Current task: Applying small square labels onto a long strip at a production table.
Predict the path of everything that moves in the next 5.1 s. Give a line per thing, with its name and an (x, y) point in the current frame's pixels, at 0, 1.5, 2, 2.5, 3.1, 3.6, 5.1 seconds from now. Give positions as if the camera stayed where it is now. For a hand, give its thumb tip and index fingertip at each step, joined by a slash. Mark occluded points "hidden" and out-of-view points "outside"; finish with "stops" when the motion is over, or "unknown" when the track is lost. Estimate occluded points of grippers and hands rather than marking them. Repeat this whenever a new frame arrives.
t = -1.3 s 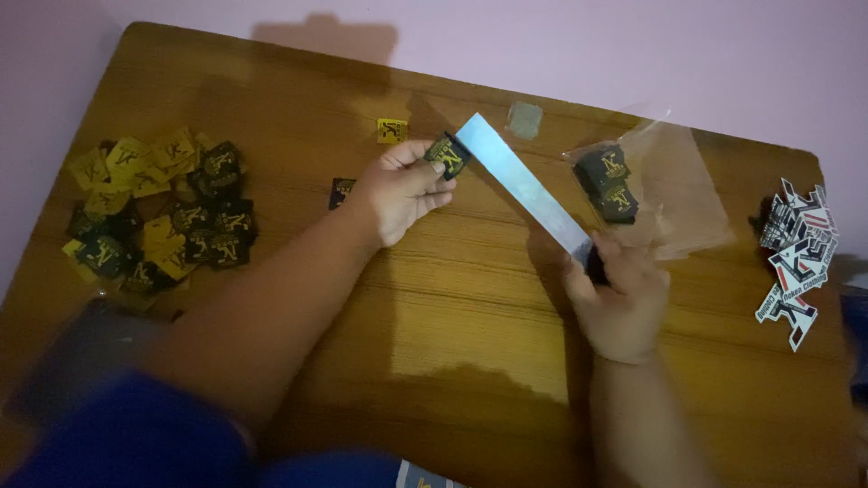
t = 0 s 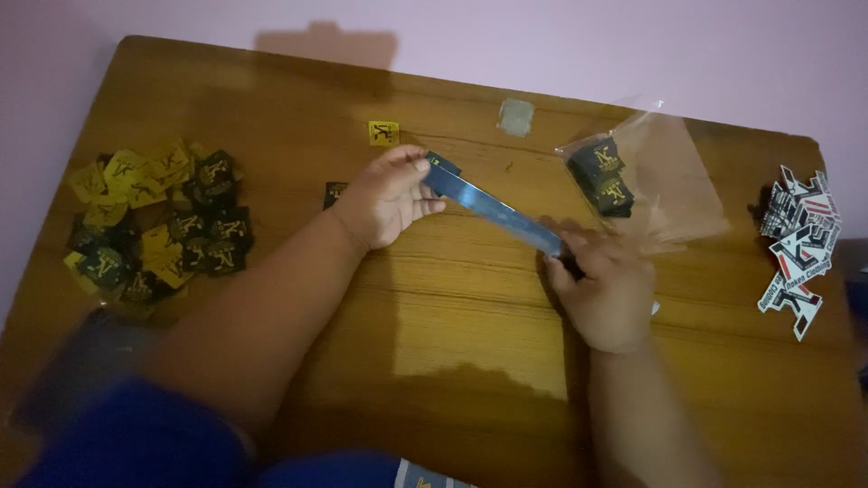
steel ruler: (522, 228) (528, 225) (530, 229) (527, 227) (528, 224) (530, 204) (510, 227)
black square label with yellow logo: (439, 172) (437, 179) (424, 166) (428, 169) (436, 172) (464, 189) (489, 208)
left hand: (428, 163)/(431, 156) (439, 174)/(432, 161) (408, 137)/(425, 155) (421, 140)/(432, 158) (424, 155)/(427, 160) (452, 188)/(450, 170) (418, 185)/(412, 152)
right hand: (541, 247)/(552, 220) (538, 250)/(557, 224) (539, 254)/(556, 228) (536, 250)/(553, 223) (540, 246)/(556, 222) (570, 247)/(579, 228) (547, 250)/(551, 234)

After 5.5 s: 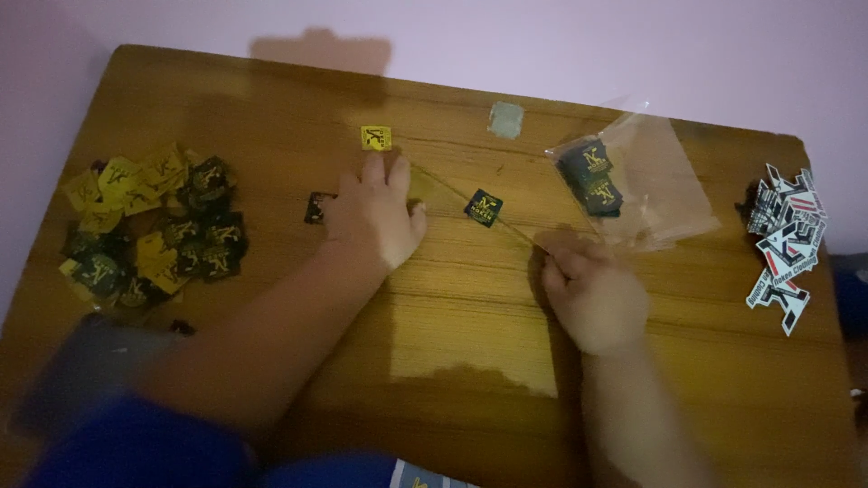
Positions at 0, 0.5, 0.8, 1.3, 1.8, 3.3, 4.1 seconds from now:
steel ruler: (505, 225) (548, 185) (500, 213) (492, 206) (511, 193) (505, 220) (507, 217)
black square label with yellow logo: (483, 207) (531, 181) stops
black square label with yellow logo: (319, 207) (370, 207) (398, 207) (419, 190) (405, 171) (416, 176) (413, 178)
left hand: (420, 208)/(399, 162) (412, 208)/(396, 188) (399, 209)/(382, 215) (429, 169)/(425, 187) (398, 184)/(414, 176) (410, 163)/(427, 171) (410, 167)/(430, 167)
right hand: (549, 258)/(552, 251) (581, 246)/(587, 235) (559, 249)/(552, 235) (554, 246)/(553, 227) (560, 245)/(577, 224) (544, 253)/(568, 230) (550, 250)/(570, 229)

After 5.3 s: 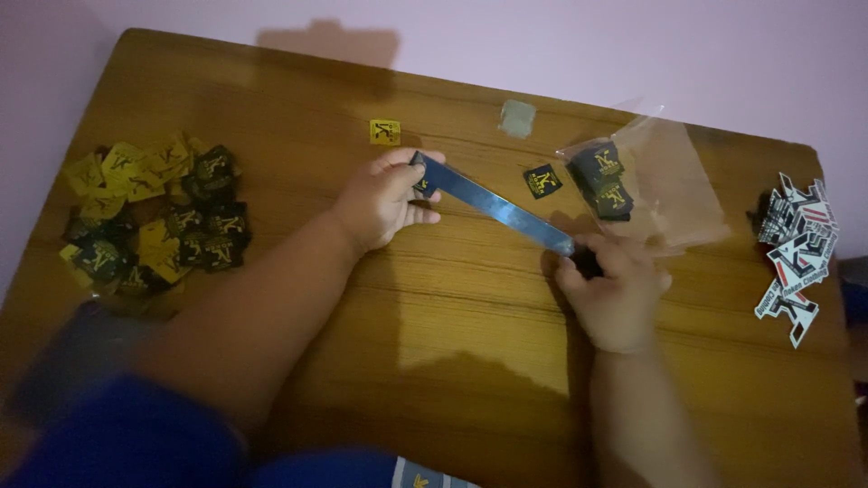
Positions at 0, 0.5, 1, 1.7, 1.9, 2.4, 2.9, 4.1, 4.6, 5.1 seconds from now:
steel ruler: (515, 217) (514, 216) (513, 210) (514, 208) (513, 208) (514, 208) (512, 216) (511, 209) (512, 197) (501, 217)
black square label with yellow logo: (425, 175) (424, 175) (412, 159) (424, 167) (423, 168) (423, 171) (419, 176) (416, 159) stops
left hand: (423, 168)/(436, 159) (423, 169)/(442, 160) (415, 152)/(427, 140) (413, 151)/(413, 149) (413, 144)/(413, 149) (412, 157)/(411, 143) (411, 154)/(410, 140) (409, 148)/(400, 135) (403, 143)/(391, 132) (402, 143)/(391, 133)
right hand: (566, 254)/(582, 233) (565, 253)/(581, 231) (562, 253)/(581, 230) (568, 248)/(586, 229) (565, 253)/(583, 231) (571, 250)/(590, 231) (562, 253)/(578, 233) (563, 252)/(578, 234) (563, 259)/(577, 237) (536, 260)/(546, 242)

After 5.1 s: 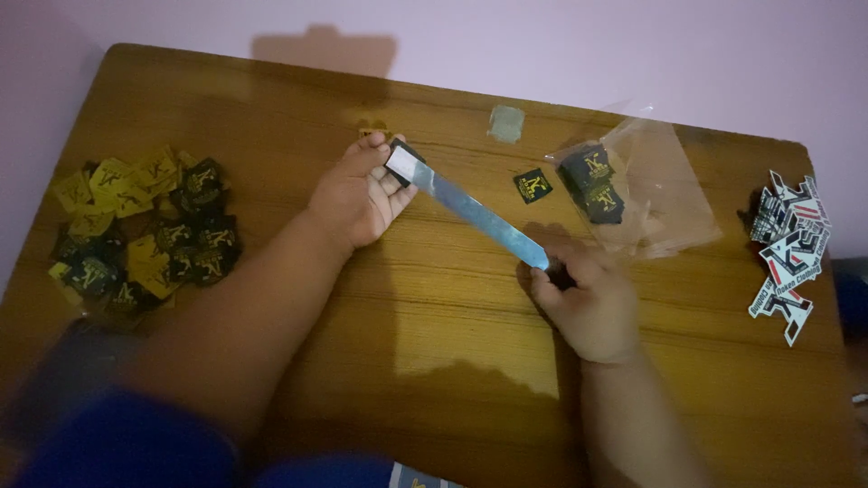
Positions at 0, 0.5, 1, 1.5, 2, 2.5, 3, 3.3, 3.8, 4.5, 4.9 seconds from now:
steel ruler: (491, 224) (491, 222) (491, 221) (494, 218) (495, 217) (497, 205) (491, 220) stops

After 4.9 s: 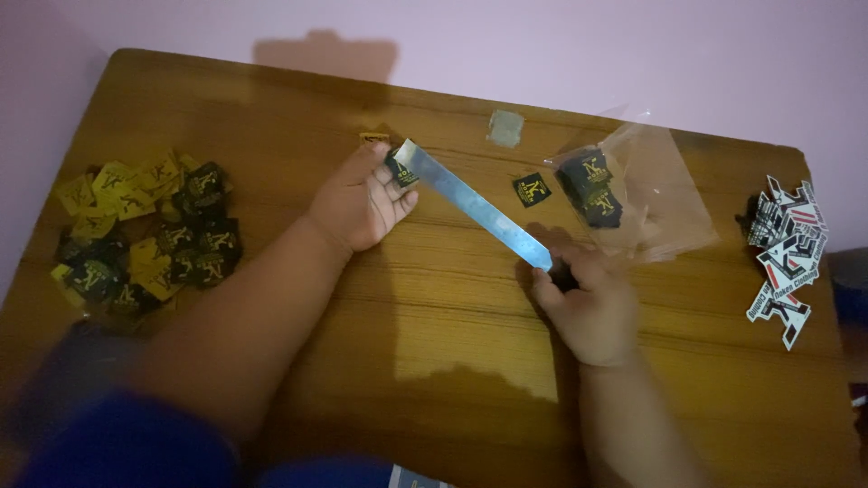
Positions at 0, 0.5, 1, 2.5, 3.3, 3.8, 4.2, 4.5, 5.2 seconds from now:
steel ruler: (494, 220) (495, 219) (481, 246) (477, 321) (477, 321) (477, 321) (477, 321) (487, 330) (483, 346)
black square label with yellow logo: (403, 164) (408, 162) (365, 141) (534, 187) (531, 179) (540, 181) stops
black square label with yellow logo: hidden hidden hidden hidden hidden (215, 254) (237, 251) (246, 245) (356, 98)
left hand: (386, 150)/(387, 150) (389, 158)/(385, 154) (363, 138)/(352, 127) (416, 211)/(384, 161) (417, 251)/(404, 205) (227, 294)/(186, 250) (212, 264)/(211, 254) (235, 255)/(230, 238) (349, 94)/(379, 103)
right hand: (535, 267)/(550, 247) (531, 262)/(546, 243) (526, 283)/(538, 262) (543, 193)/(546, 200) (538, 189)/(550, 181) (539, 192)/(557, 173) (463, 294)/(471, 264) (408, 376)/(417, 352) (358, 336)/(353, 315)

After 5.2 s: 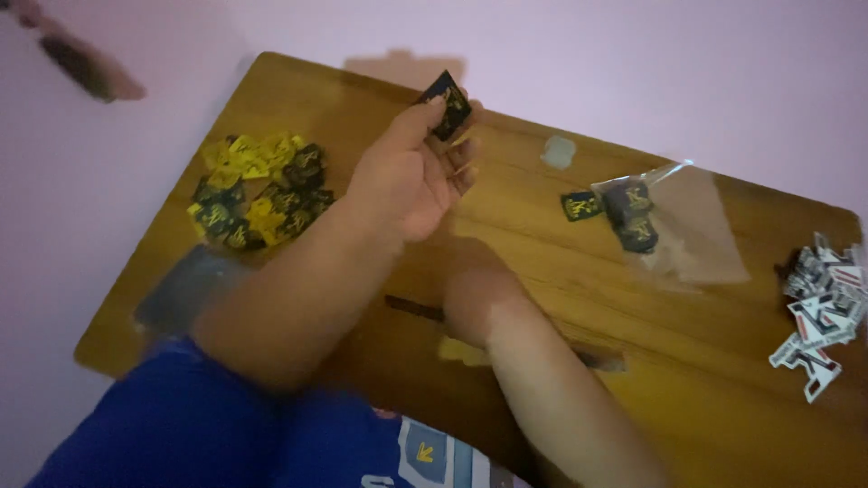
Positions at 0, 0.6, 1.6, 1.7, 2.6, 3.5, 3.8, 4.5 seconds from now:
steel ruler: (505, 332) (550, 213) (553, 205) (553, 205) (543, 209) (561, 203) (553, 202) (555, 214)
black square label with yellow logo: (445, 106) (502, 138) (494, 154) (494, 155) (495, 169) (517, 176) (503, 159) (509, 179)
left hand: (441, 103)/(460, 111) (511, 156)/(524, 136) (488, 163)/(517, 118) (489, 163)/(519, 122) (491, 174)/(532, 150) (501, 179)/(510, 158) (488, 158)/(477, 149) (498, 176)/(517, 153)
right hand: (410, 282)/(408, 268) (549, 219)/(547, 203) (552, 221)/(571, 171) (552, 222)/(569, 171) (549, 223)/(565, 175) (568, 217)/(587, 167) (562, 222)/(577, 177) (561, 224)/(566, 179)

